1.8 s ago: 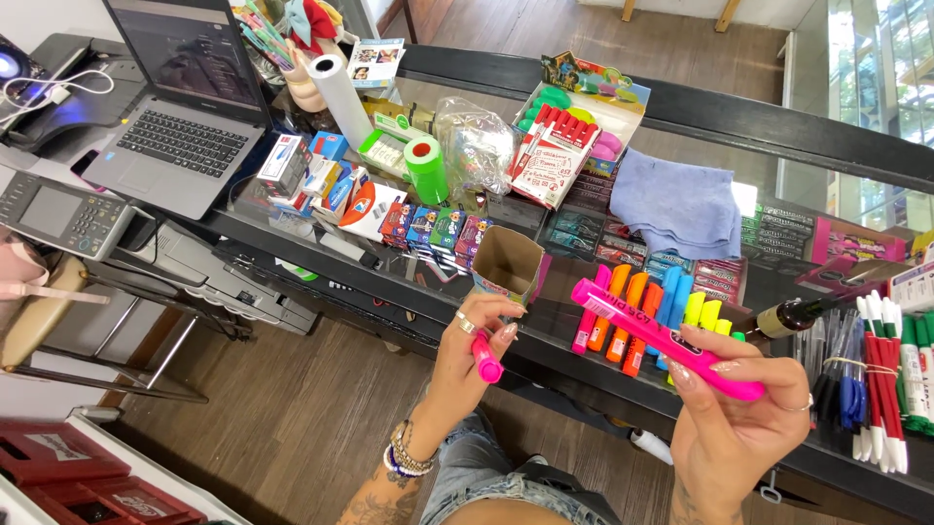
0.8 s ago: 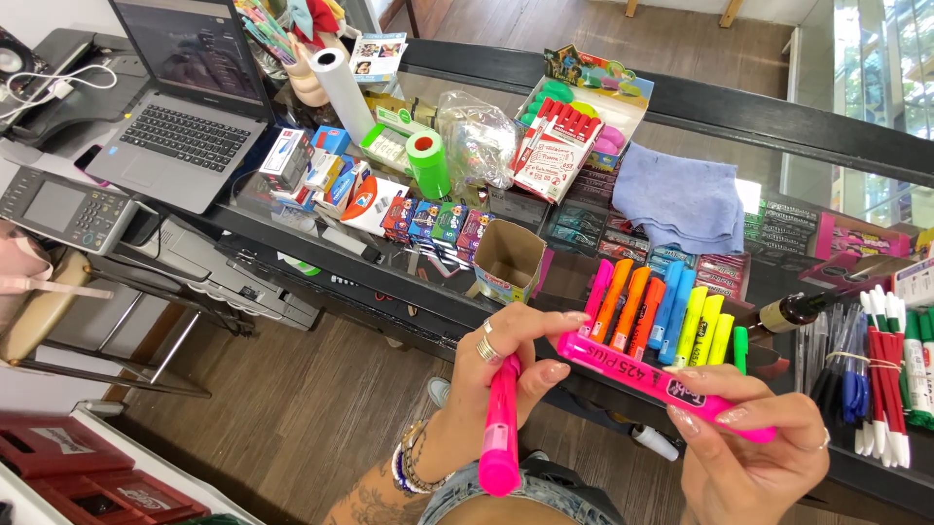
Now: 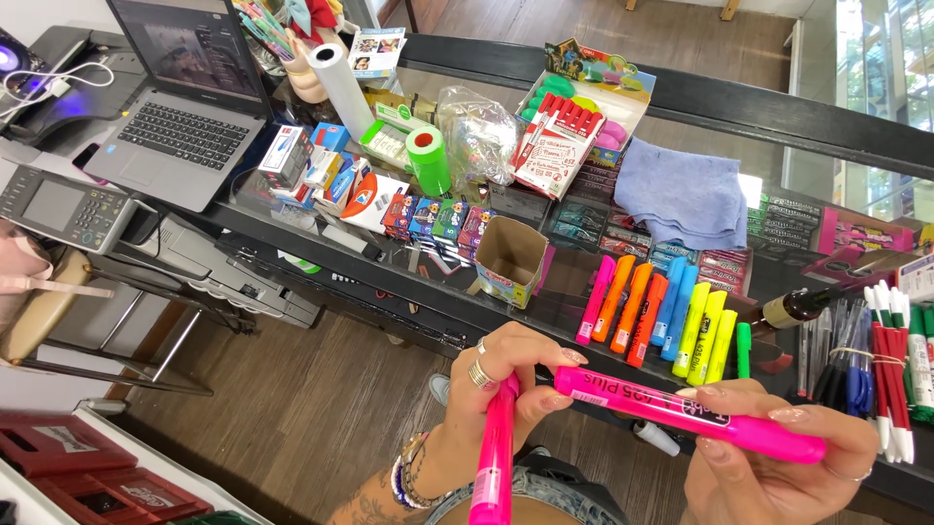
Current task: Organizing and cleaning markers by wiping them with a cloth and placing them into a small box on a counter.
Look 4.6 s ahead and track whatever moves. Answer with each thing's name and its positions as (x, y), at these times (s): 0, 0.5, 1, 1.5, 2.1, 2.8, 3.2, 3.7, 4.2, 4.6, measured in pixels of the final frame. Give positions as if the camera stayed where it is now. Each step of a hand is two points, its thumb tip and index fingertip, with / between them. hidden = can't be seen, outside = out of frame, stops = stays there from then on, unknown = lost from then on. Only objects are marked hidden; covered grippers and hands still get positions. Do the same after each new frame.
pink Trabi highlighter: (687, 414) (689, 414) (682, 394) (690, 398) (692, 411) (696, 415) (694, 406) (690, 411) stops
pink Trabi highlighter: (495, 455) (489, 457) (491, 454) (506, 467) (519, 485) (523, 498) (515, 481) (528, 474) stops
left hand: (564, 390)/(566, 365) (557, 391)/(560, 369) (556, 396)/(553, 374) (562, 407)/(560, 388) (564, 416)/(577, 432) (578, 438)/(588, 455) (573, 425)/(570, 408) (583, 442)/(574, 410) (585, 446)/(574, 418) (587, 454)/(573, 425)
right hand: (714, 433)/(791, 417) (716, 432)/(807, 410) (805, 424)/(838, 336) (787, 418)/(820, 348) (751, 411)/(790, 373) (746, 411)/(787, 373) (739, 409)/(787, 368) (737, 407)/(771, 358) (735, 409)/(770, 356) (733, 406)/(761, 352)

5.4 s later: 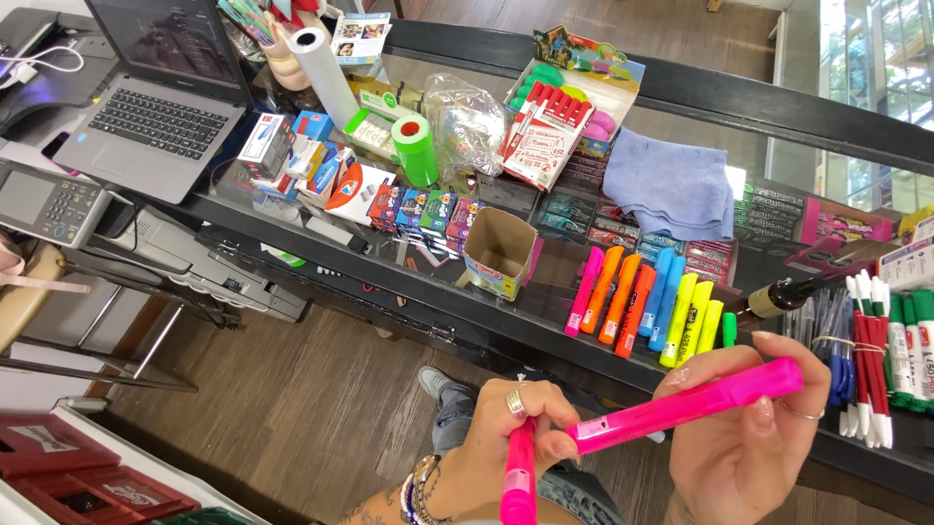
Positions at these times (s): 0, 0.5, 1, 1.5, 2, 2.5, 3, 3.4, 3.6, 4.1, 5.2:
pink Trabi highlighter: (686, 405) (680, 407) (632, 386) (650, 396) (614, 408) (578, 392) (596, 392) (592, 387) (590, 386) (671, 455) (688, 394)
pink Trabi highlighter: (520, 470) (513, 470) (515, 471) (484, 463) (476, 439) (436, 451) (442, 452) (444, 442) (444, 439) (578, 466) (532, 484)
pink highlighter cap: hidden hidden hidden hidden hidden hidden hidden hidden hidden (581, 434) (517, 439)
left hand: (571, 442)/(573, 438) (563, 439)/(574, 435) (571, 433)/(569, 403) (546, 416)/(572, 394) (539, 398)/(551, 339) (505, 391)/(511, 367) (517, 399)/(518, 376) (520, 396)/(523, 369) (518, 391)/(523, 367) (612, 455)/(611, 434) (542, 486)/(535, 504)
right hand: (762, 401)/(765, 342) (749, 398)/(757, 361) (678, 347)/(668, 329) (708, 395)/(694, 377) (628, 418)/(591, 445) (643, 426)/(631, 380) (681, 409)/(682, 377) (680, 401)/(674, 375) (680, 402)/(670, 378) (612, 433)/(607, 428) (870, 468)/(813, 473)

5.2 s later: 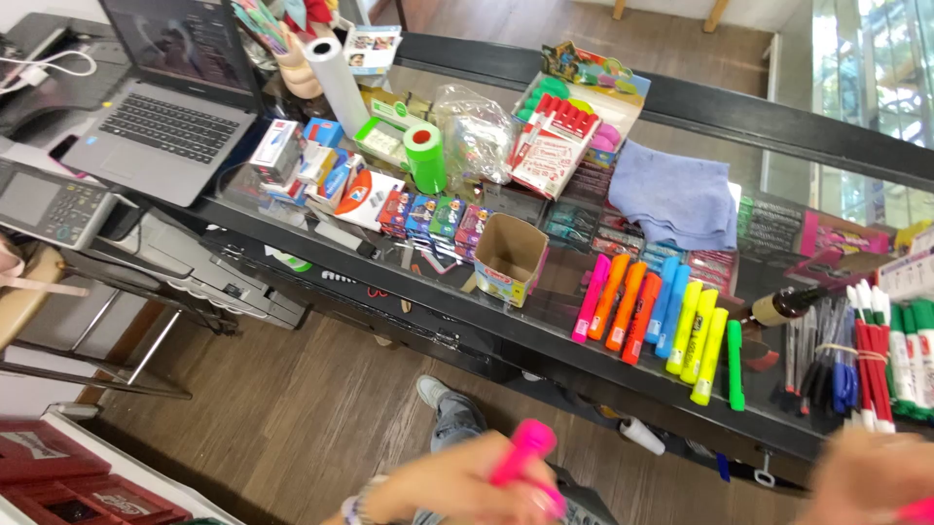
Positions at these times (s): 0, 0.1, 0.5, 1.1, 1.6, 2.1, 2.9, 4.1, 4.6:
pink Trabi highlighter: (697, 406) (698, 400) (705, 376) (737, 403) (728, 365) (722, 466) (623, 473) hidden (849, 384)
pink Trabi highlighter: (540, 496) (490, 429) (434, 307) (529, 361) (523, 499) (489, 520) outside (536, 507) (517, 309)
small open cardboard box: (509, 258) (509, 258) (509, 258) (532, 296) (580, 425) (599, 462) (587, 476) (619, 438) (508, 263)
pink highlighter cap: (524, 449) (477, 409) (485, 379) (497, 337) (515, 458) (509, 506) outside (530, 475) (488, 297)
left hand: (550, 497)/(542, 516) (513, 442)/(520, 453) (482, 309)/(466, 281) (515, 332)/(511, 325) (543, 462)/(534, 448) outside/(543, 509) outside (547, 478)/(564, 460) (506, 292)/(501, 287)

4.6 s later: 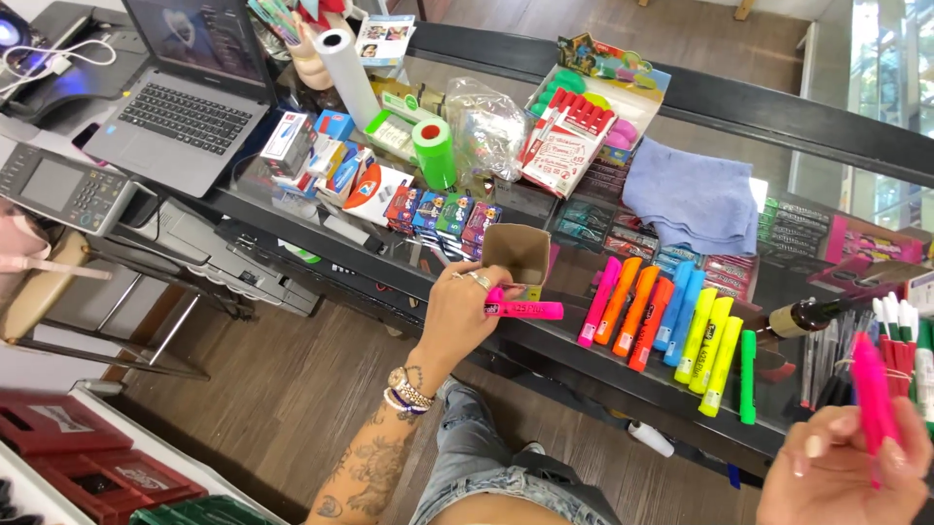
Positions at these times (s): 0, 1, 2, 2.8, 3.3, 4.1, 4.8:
pink Trabi highlighter: (873, 401) (664, 445) (589, 455) (577, 437) (485, 264) hidden hidden
pink Trabi highlighter: (524, 309) (541, 368) (545, 459) (553, 471) (465, 276) (540, 266) (539, 268)
pink highlighter cap: (495, 296) (539, 395) (542, 431) (548, 432) hidden hidden hidden
left hand: (513, 292)/(509, 286) (553, 416)/(567, 388) (562, 458)/(566, 440) (569, 458)/(568, 428) (464, 287)/(464, 254) (541, 290)/(533, 272) (540, 289)/(527, 282)
right hand: (887, 443)/(898, 409) (672, 460)/(667, 430) (590, 474)/(605, 445) (590, 440)/(586, 437) (536, 315)/(597, 240) (511, 306)/(526, 269) (504, 306)/(522, 266)

